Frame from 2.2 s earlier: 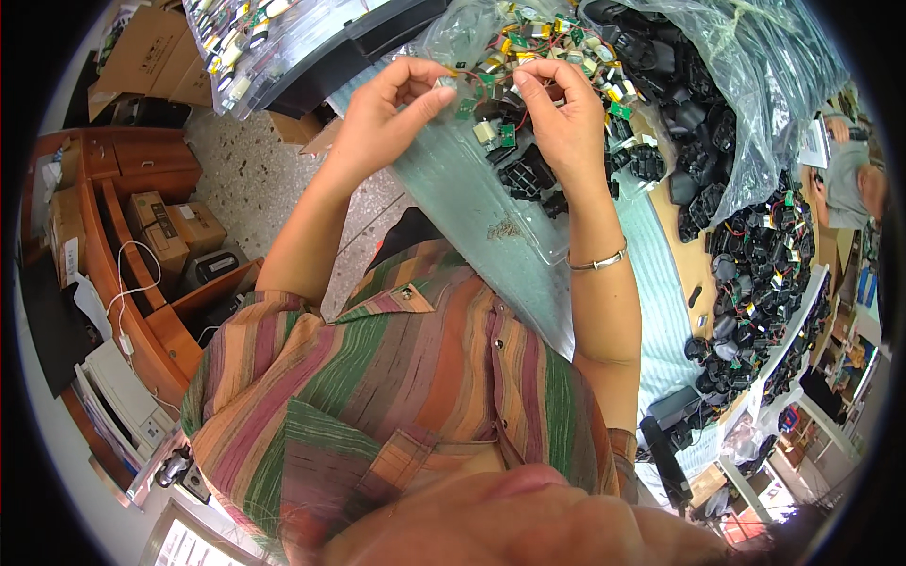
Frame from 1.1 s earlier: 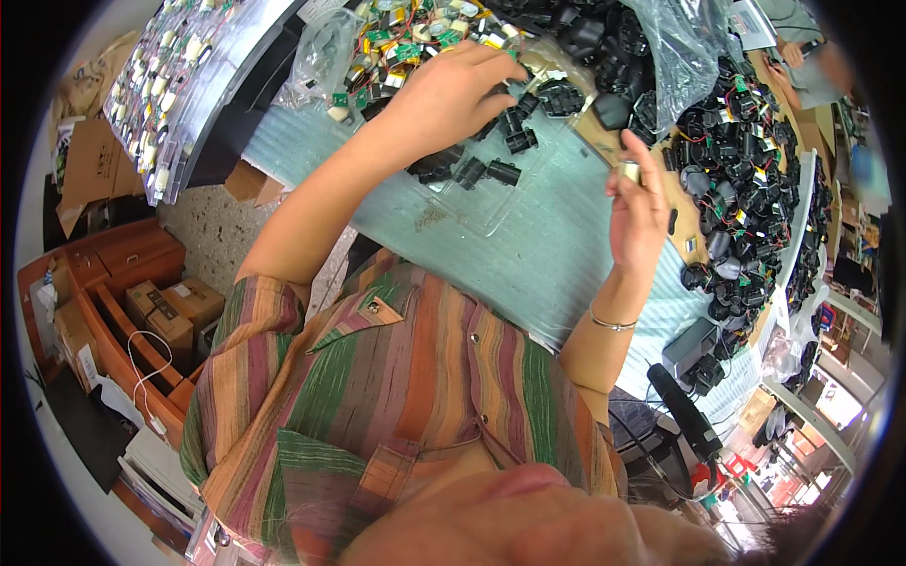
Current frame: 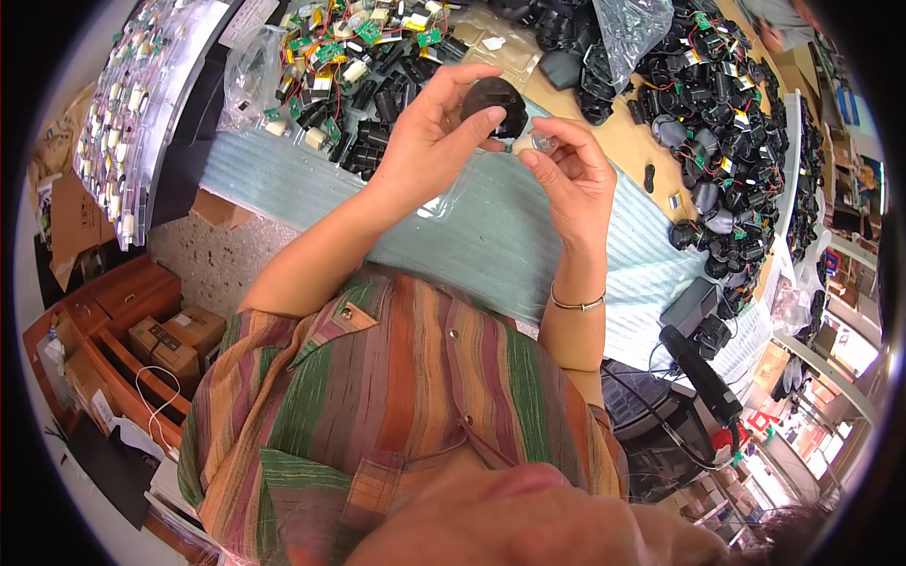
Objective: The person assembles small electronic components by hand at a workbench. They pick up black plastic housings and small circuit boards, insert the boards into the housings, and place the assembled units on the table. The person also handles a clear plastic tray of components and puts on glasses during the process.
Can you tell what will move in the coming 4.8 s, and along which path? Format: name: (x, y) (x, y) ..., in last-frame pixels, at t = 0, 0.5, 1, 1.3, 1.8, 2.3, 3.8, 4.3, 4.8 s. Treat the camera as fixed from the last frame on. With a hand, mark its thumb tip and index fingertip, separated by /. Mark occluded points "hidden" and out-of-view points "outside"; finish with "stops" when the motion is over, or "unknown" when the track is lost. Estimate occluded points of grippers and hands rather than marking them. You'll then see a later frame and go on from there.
black oval plastic housing: (494, 109) (518, 117) (514, 126) (497, 118) (457, 188) (452, 199) (458, 140) (456, 141) (549, 211)
white motor with wired circuit board and battery: (528, 144) (528, 138) (518, 134) (504, 123) (464, 192) (459, 207) hidden hidden hidden
small black plastic motor cover: hidden hidden hidden hidden (460, 119) (461, 149) (466, 144) (469, 144) hidden
left hand: (496, 112)/(496, 70) (505, 135)/(508, 86) (497, 141)/(504, 98) (499, 123)/(498, 85) (461, 203)/(462, 165) (455, 214)/(455, 176) (454, 155)/(459, 115) (453, 153)/(447, 112) (536, 127)/(550, 86)
right hand: (521, 158)/(543, 126) (514, 156)/(538, 130) (506, 154)/(538, 129) (488, 160)/(564, 103) (515, 185)/(511, 157) (462, 163)/(466, 130) (467, 163)/(482, 130) (463, 168)/(484, 122) (557, 220)/(562, 198)

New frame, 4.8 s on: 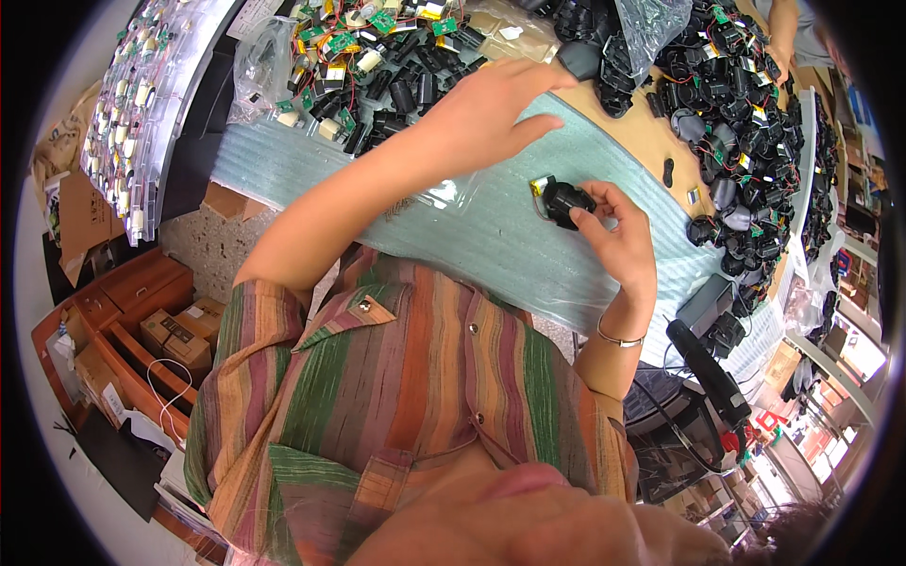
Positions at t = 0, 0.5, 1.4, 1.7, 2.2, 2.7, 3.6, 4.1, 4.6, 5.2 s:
black oval plastic housing: (569, 204) (650, 203) (573, 192) stops
black oval plastic housing: hidden (606, 50) (405, 84) (332, 75) (390, 99) (415, 114) (480, 115) (482, 97) (493, 129) (512, 116)
white motor with wired circuit board and battery: hidden hidden hidden hidden (473, 12) (515, 15) (600, 131) (559, 147) (544, 147) (522, 138)
left hand: (558, 118)/(571, 77) (589, 56)/(590, 32) (391, 88)/(397, 56) (322, 75)/(317, 39) (386, 102)/(390, 64) (416, 112)/(431, 84) (473, 106)/(490, 87) (488, 113)/(482, 60) (486, 125)/(493, 98) (497, 122)/(509, 89)
right hand: (577, 214)/(582, 191) (656, 227)/(665, 198) (566, 160)/(575, 133) (471, 63)/(484, 39) (484, 15)/outside (526, 5)/outside (573, 137)/(591, 102) (540, 164)/(557, 123) (533, 155)/(543, 123) (519, 150)/(534, 127)

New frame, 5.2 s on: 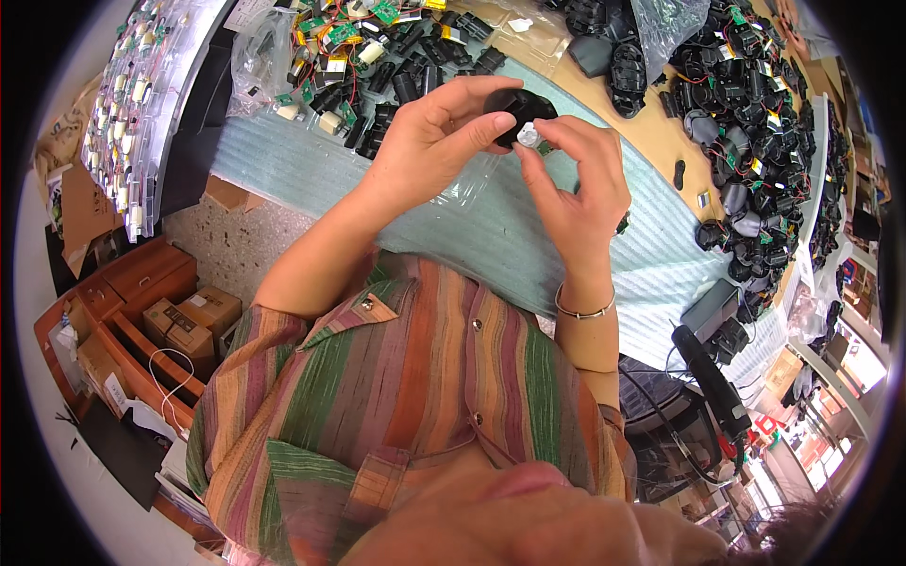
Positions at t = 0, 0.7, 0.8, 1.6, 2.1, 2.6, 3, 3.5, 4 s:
black oval plastic housing: (520, 113) (511, 116) (512, 117) (476, 149) (476, 107) (488, 106) (501, 113) (514, 118) (507, 128)
white motor with wired circuit board and battery: (529, 136) (517, 126) (517, 127) (483, 157) (485, 109) (493, 103) (507, 113) hidden hidden
small black plastic motor cover: (488, 61) (488, 61) (488, 61) (496, 54) (497, 129) (548, 118) (514, 124) (522, 125) (518, 136)
left hand: (504, 119)/(517, 85) (513, 136)/(512, 97) (506, 134)/(508, 97) (477, 159)/(482, 120) (463, 104)/(476, 70) (467, 92)/(489, 69) (471, 96)/(500, 77) (499, 124)/(513, 88) (494, 142)/(502, 104)
right hand: (527, 149)/(543, 125) (524, 148)/(544, 121) (531, 141)/(562, 114) (509, 72)/(492, 45) (499, 145)/(503, 114) (542, 147)/(564, 120) (508, 143)/(520, 115) (507, 146)/(525, 118) (501, 154)/(525, 119)

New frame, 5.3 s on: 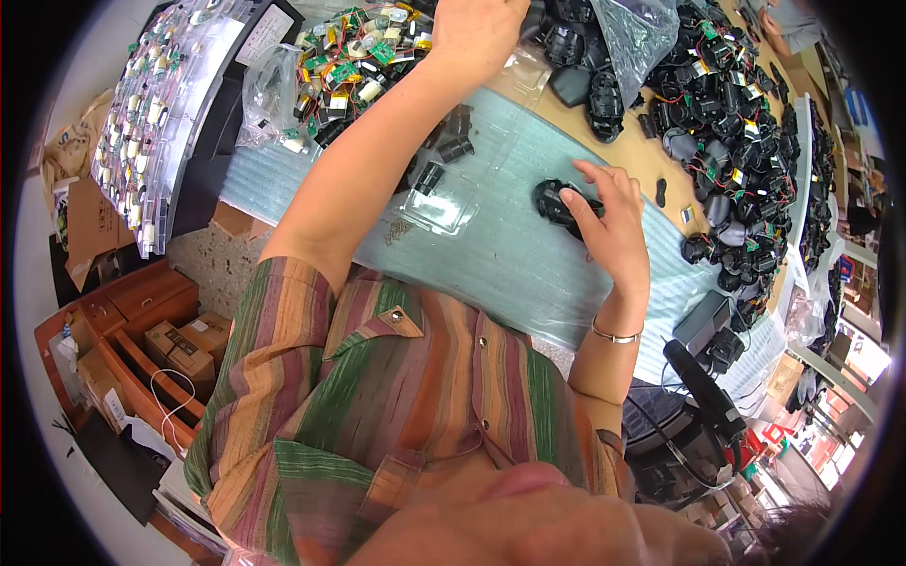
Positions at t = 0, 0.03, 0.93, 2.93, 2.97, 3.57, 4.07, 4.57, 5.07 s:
black oval plastic housing: (531, 20) (529, 21) (379, 64) (480, 131) (480, 128) (489, 130) (475, 133) (423, 97) (516, 82)
white motor with wired circuit board and battery: hidden hidden hidden (490, 142) (489, 139) (492, 136) (475, 140) (522, 140) (574, 143)
left hand: (516, 30)/outside (511, 32)/outside (362, 63)/(382, 44) (467, 134)/(476, 100) (464, 134)/(474, 100) (465, 131)/(479, 104) (481, 148)/(474, 110) (439, 117)/(436, 77) (521, 94)/(531, 61)
right hand: (567, 199)/(577, 172) (568, 197)/(578, 169) (486, 148)/(485, 122) (498, 158)/(507, 134) (497, 159)/(506, 133) (491, 158)/(509, 128) (478, 161)/(491, 136) (498, 195)/(506, 183) (748, 470)/(753, 474)

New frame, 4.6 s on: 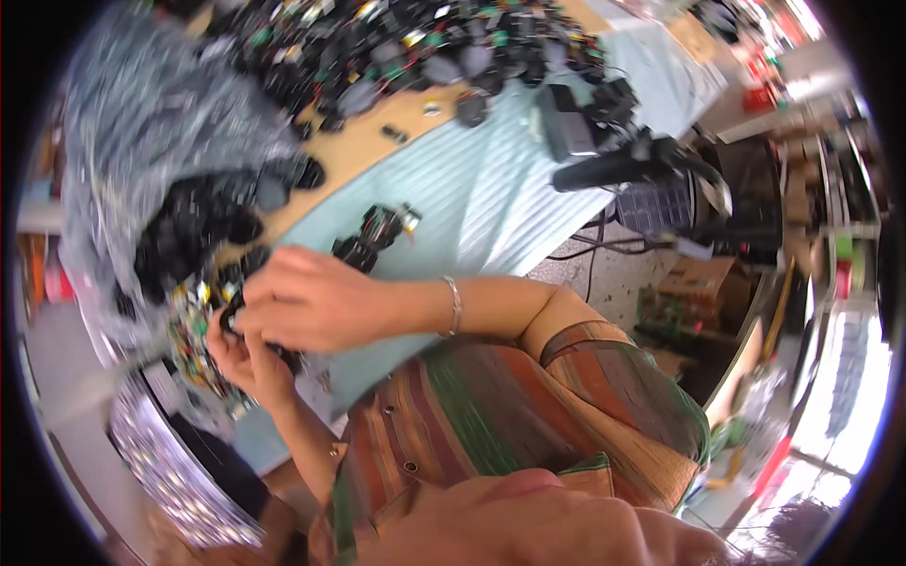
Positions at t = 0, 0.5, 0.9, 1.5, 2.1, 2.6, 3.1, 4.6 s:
black oval plastic housing: (238, 317) (239, 269) (310, 219) (332, 225) (374, 295) stops
white motor with wired circuit board and battery: (255, 295) (254, 267) hidden hidden (373, 292) stops
clear-lens eyeglasses: hidden (705, 79) (705, 79) (711, 80) (854, 308) (329, 394) (314, 333) (337, 480)
left hand: (249, 319)/(224, 306) (239, 267)/(220, 248) (303, 224)/(283, 206) (335, 226)/(314, 204) (345, 315)/(300, 313) (321, 418)/(298, 408) (266, 397)/(251, 386) outside/(258, 555)
right hand: (277, 336)/(263, 334) (767, 135)/(775, 130) (675, 98)/(689, 95) (711, 95)/(716, 91) (807, 344)/(823, 349) (411, 422)/(359, 406) (336, 278)/(329, 267) (581, 459)/(618, 402)

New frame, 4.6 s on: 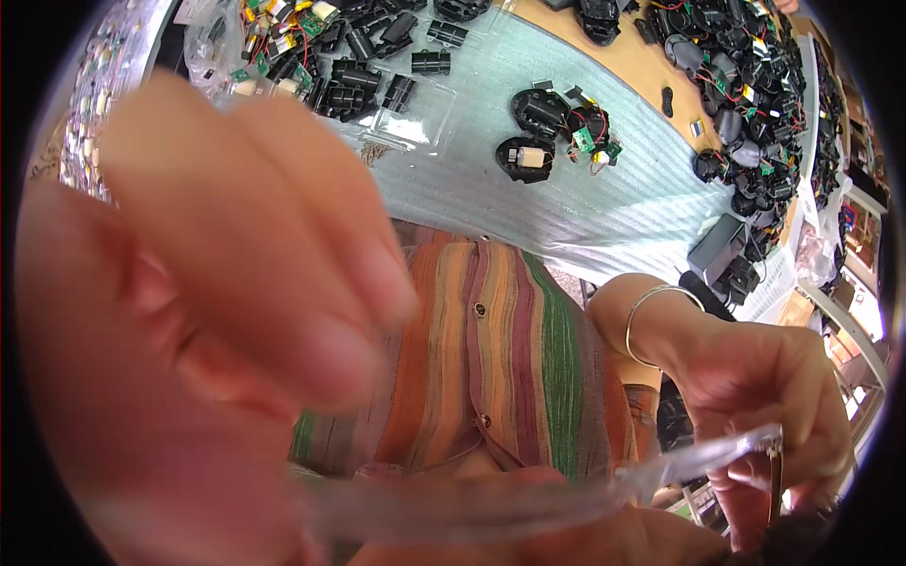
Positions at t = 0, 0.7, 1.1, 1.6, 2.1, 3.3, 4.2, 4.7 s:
black oval plastic housing: (525, 158) (525, 158) (525, 158) (525, 158) (523, 160) (394, 72) (452, 56) (452, 62)
white motor with wired circuit board and battery: (531, 157) (531, 157) (531, 157) (531, 157) (529, 158) (399, 67) hidden hidden
small black plastic motor cover: hidden hidden hidden hidden hidden (491, 12) (454, 60) (464, 69)
clear-lens eyeglasses: (595, 488) (724, 510) hidden hidden hidden hidden hidden hidden
left hand: outside outside (445, 208)/(479, 119) (415, 547)/outside (489, 313)/(552, 204) (385, 74)/(386, 39) (419, 58)/(444, 19) (444, 83)/(445, 38)

